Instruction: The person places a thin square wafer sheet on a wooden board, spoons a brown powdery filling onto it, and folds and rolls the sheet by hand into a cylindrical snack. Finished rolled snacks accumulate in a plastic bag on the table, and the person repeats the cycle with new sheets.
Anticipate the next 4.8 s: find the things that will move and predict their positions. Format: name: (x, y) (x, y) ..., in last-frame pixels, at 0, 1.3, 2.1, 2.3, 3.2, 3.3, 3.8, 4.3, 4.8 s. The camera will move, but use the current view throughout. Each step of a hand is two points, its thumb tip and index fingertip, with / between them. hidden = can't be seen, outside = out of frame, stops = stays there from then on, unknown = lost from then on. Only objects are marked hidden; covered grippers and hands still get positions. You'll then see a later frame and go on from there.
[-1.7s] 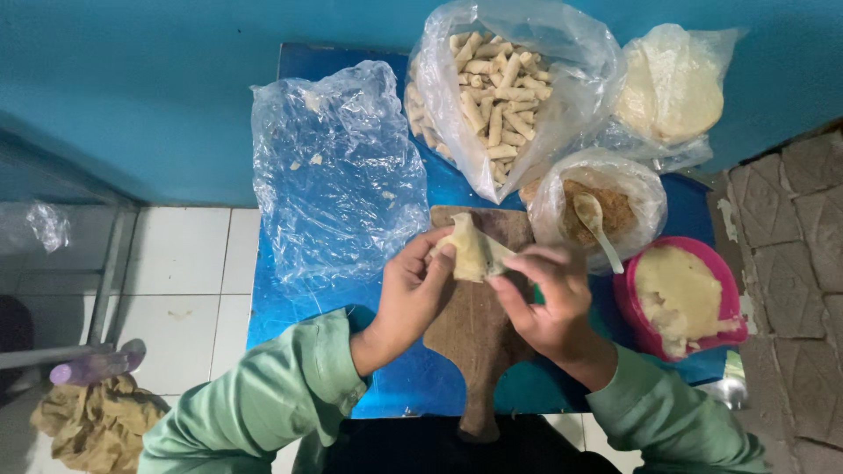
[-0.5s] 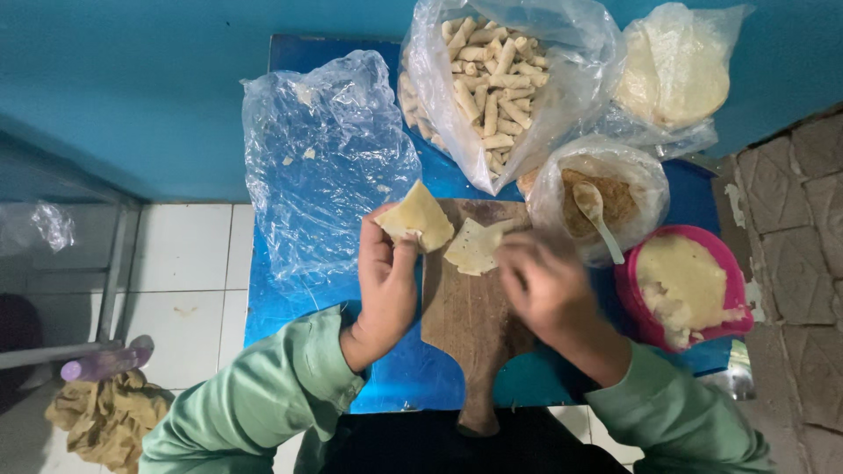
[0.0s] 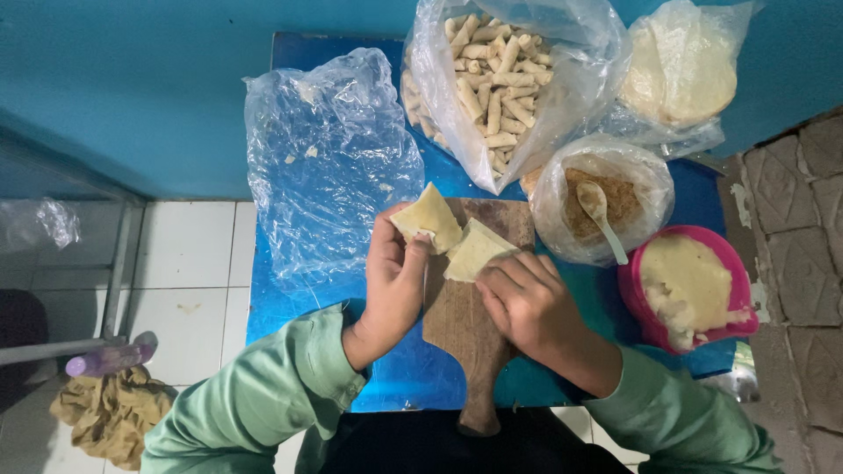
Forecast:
bunch of thin wafer sheets: (428, 220) (413, 227) (431, 230) (438, 233) (452, 245) (452, 245) (448, 245) stops
thin pale wafer sheet: (477, 250) (465, 270) (465, 270) hidden hidden hidden hidden hidden hidden
thin pale wafer sheet: hidden (517, 239) (482, 259) (482, 257) (483, 280) stops
left hand: (423, 237)/(418, 210) (410, 240)/(403, 212) (428, 243)/(426, 218) (438, 246)/(434, 220) (448, 252)/(445, 228) (449, 252)/(446, 228) (447, 254)/(444, 230) (440, 250)/(437, 226) (440, 248)/(437, 222)
right hand: (483, 288)/(484, 279) (520, 265)/(525, 261) (480, 302)/(485, 295) (483, 301)/(488, 295) (496, 282)/(505, 281) (500, 283)/(509, 281) (510, 276)/(521, 274) (502, 276)/(509, 271) (509, 267)/(511, 260)

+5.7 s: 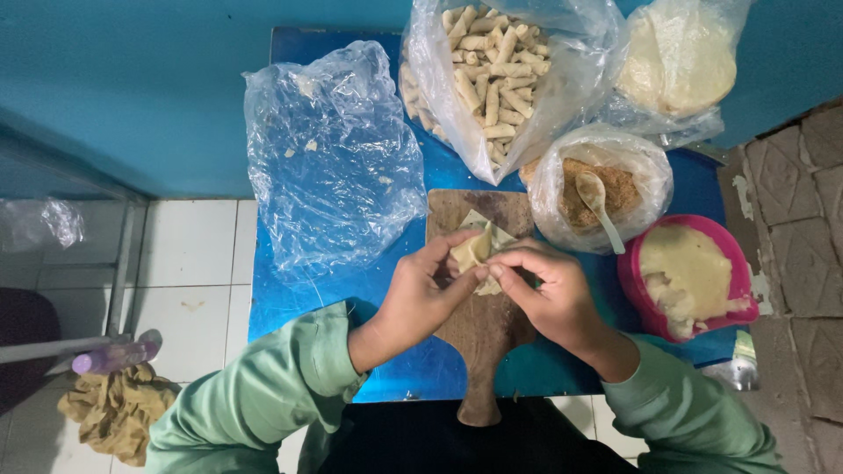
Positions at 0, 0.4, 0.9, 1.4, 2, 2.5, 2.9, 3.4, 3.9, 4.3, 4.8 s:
bunch of thin wafer sheets: (472, 252) (471, 257) (468, 261) (424, 235) (451, 248) (461, 263) (425, 243) (465, 265) hidden hidden hidden
thin pale wafer sheet: hidden hidden (515, 253) (480, 264) hidden hidden hidden hidden hidden hidden hidden
thin pale wafer sheet: hidden hidden hidden hidden (480, 283) (503, 270) (475, 278) hidden hidden hidden hidden
thin pale wafer sheet: hidden hidden hidden hidden hidden hidden hidden hidden (472, 294) (480, 301) (487, 314)
left hand: (482, 274)/(478, 234) (488, 279)/(480, 233) (460, 269)/(469, 239) (415, 244)/(417, 217) (440, 260)/(447, 228) (447, 262)/(456, 240) (419, 243)/(420, 220) (460, 267)/(464, 236) (475, 298)/(469, 240) (469, 281)/(470, 246) (476, 304)/(488, 267)
right hand: (498, 274)/(492, 265) (494, 275)/(490, 268) (550, 252)/(530, 241) (511, 289)/(509, 278) (472, 320)/(487, 299) (522, 271)/(518, 261) (503, 317)/(492, 295) (475, 330)/(494, 307) (487, 301)/(497, 287) (504, 303)/(500, 296) (524, 309)/(530, 291)

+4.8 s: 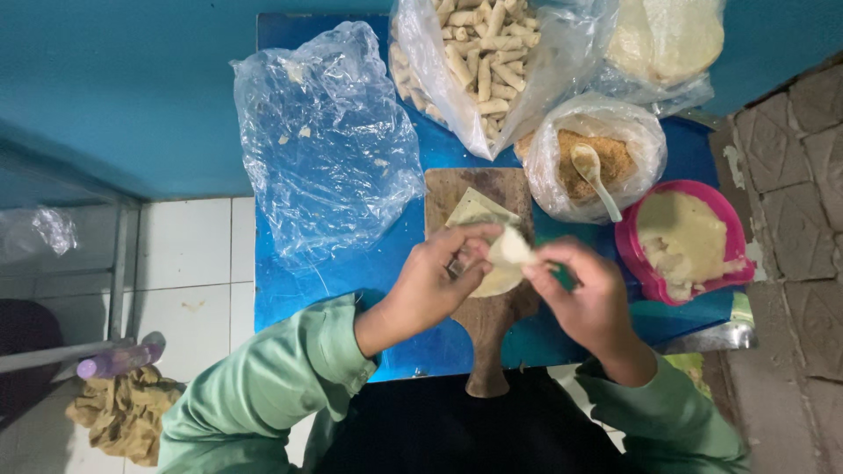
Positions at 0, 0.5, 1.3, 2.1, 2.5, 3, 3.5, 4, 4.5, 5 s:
thin pale wafer sheet: (510, 249) (483, 279) (485, 290) stops
left hand: (483, 270)/(494, 232) (461, 261)/(479, 231) (486, 278)/(495, 252) (489, 268)/(485, 263) (488, 269)/(483, 251) (512, 398)/(523, 356) (486, 410)/(489, 374) (496, 301)/(497, 282) (467, 273)/(460, 215) (460, 273)/(453, 215)
right hand: (531, 272)/(536, 254) (510, 311)/(497, 295) (645, 300)/(673, 278) (649, 314)/(667, 300) (648, 318)/(668, 297) (649, 310)/(679, 284) (657, 310)/(675, 286) (660, 304)/(673, 292) (540, 294)/(498, 268) (531, 289)/(504, 274)

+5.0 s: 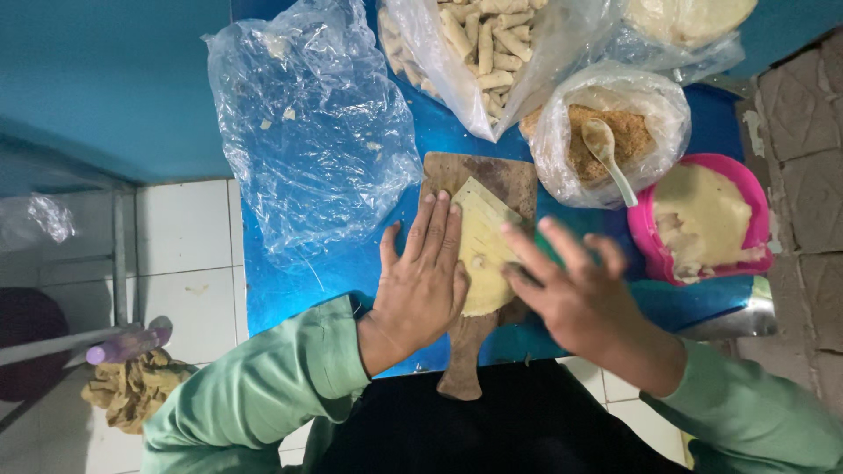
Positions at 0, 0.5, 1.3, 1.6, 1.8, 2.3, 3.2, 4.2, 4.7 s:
left hand: (459, 268)/(451, 207) (455, 268)/(445, 205) (453, 269)/(441, 205) (452, 271)/(440, 207) (452, 270)/(440, 205) (451, 271)/(439, 205) (449, 284)/(437, 215) stops
right hand: (537, 285)/(507, 270) (518, 248)/(461, 232) (516, 234)/(459, 213) (532, 200)/(481, 168) (511, 220)/(451, 197) (513, 213)/(462, 191) (512, 233)/(465, 208) (524, 216)/(483, 186) (521, 278)/(468, 253)

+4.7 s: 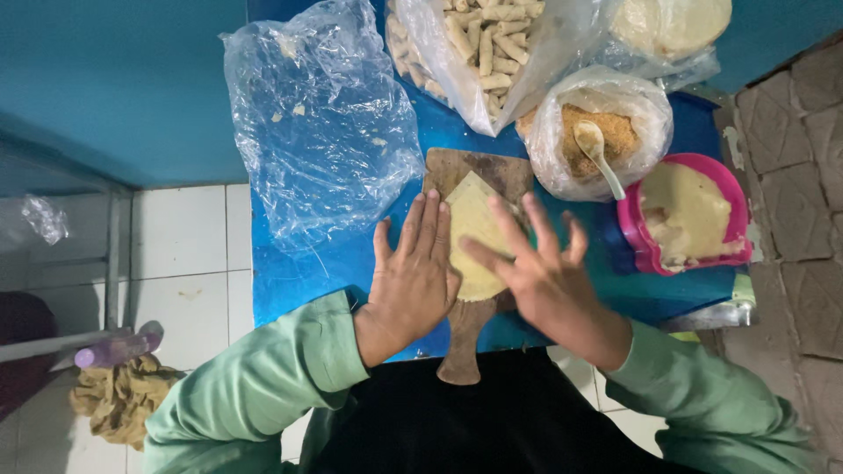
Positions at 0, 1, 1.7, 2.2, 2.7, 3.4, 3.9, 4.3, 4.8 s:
white plastic spoon: (598, 157) (605, 145) (623, 139) (527, 257) (540, 254) (639, 157) stops
thin pale wafer sheet: (476, 276) (476, 276) (476, 276) (476, 276) (476, 276) (504, 273) (504, 275) (503, 280) (499, 271)
left hand: (449, 269)/(438, 206) (463, 270)/(472, 210) (474, 281)/(455, 272) (473, 279)/(460, 274) (468, 285)/(461, 265) (494, 281)/(499, 248) (497, 288)/(504, 259) (496, 297)/(497, 276) (502, 281)/(492, 274)
right hand: (516, 263)/(466, 238) (639, 167)/(639, 155) (673, 140)/(661, 135) (575, 266)/(565, 255) (598, 286)/(582, 273) (525, 276)/(536, 268) (529, 274)/(529, 270) (528, 292)/(519, 275) (514, 279)/(522, 271)

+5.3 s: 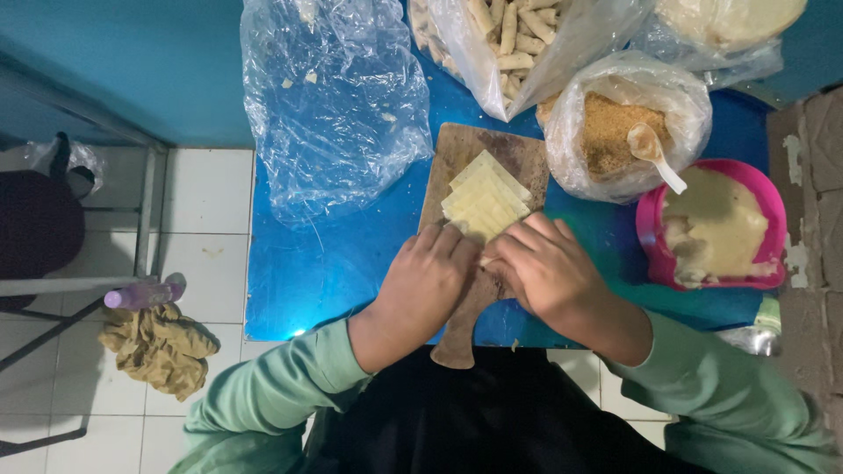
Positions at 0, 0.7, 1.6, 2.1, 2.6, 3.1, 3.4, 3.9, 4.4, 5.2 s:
white plastic spoon: (656, 157) (656, 157) (656, 157) (656, 157) (656, 157) (656, 157) (632, 158) (627, 143) (635, 164) (508, 238)
thin pale wafer sheet: (482, 255) (476, 229) (472, 225) (464, 214) (475, 199) hidden hidden hidden hidden hidden
left hand: (461, 268)/(469, 245) (446, 249)/(462, 224) (448, 246)/(460, 228) (454, 232)/(454, 218) (456, 237)/(446, 202) (500, 138)/(515, 131) (490, 134)/(502, 97) (455, 251)/(441, 232) (458, 247)/(448, 232) (455, 245)/(449, 225)
right hand: (491, 269)/(492, 258) (496, 238)/(484, 229) (494, 241)/(485, 226) (492, 243)/(475, 216) (503, 211)/(494, 173) (644, 189)/(676, 143) (654, 185)/(674, 153) (661, 144)/(656, 141) (688, 180)/(677, 171) (563, 251)/(548, 238)

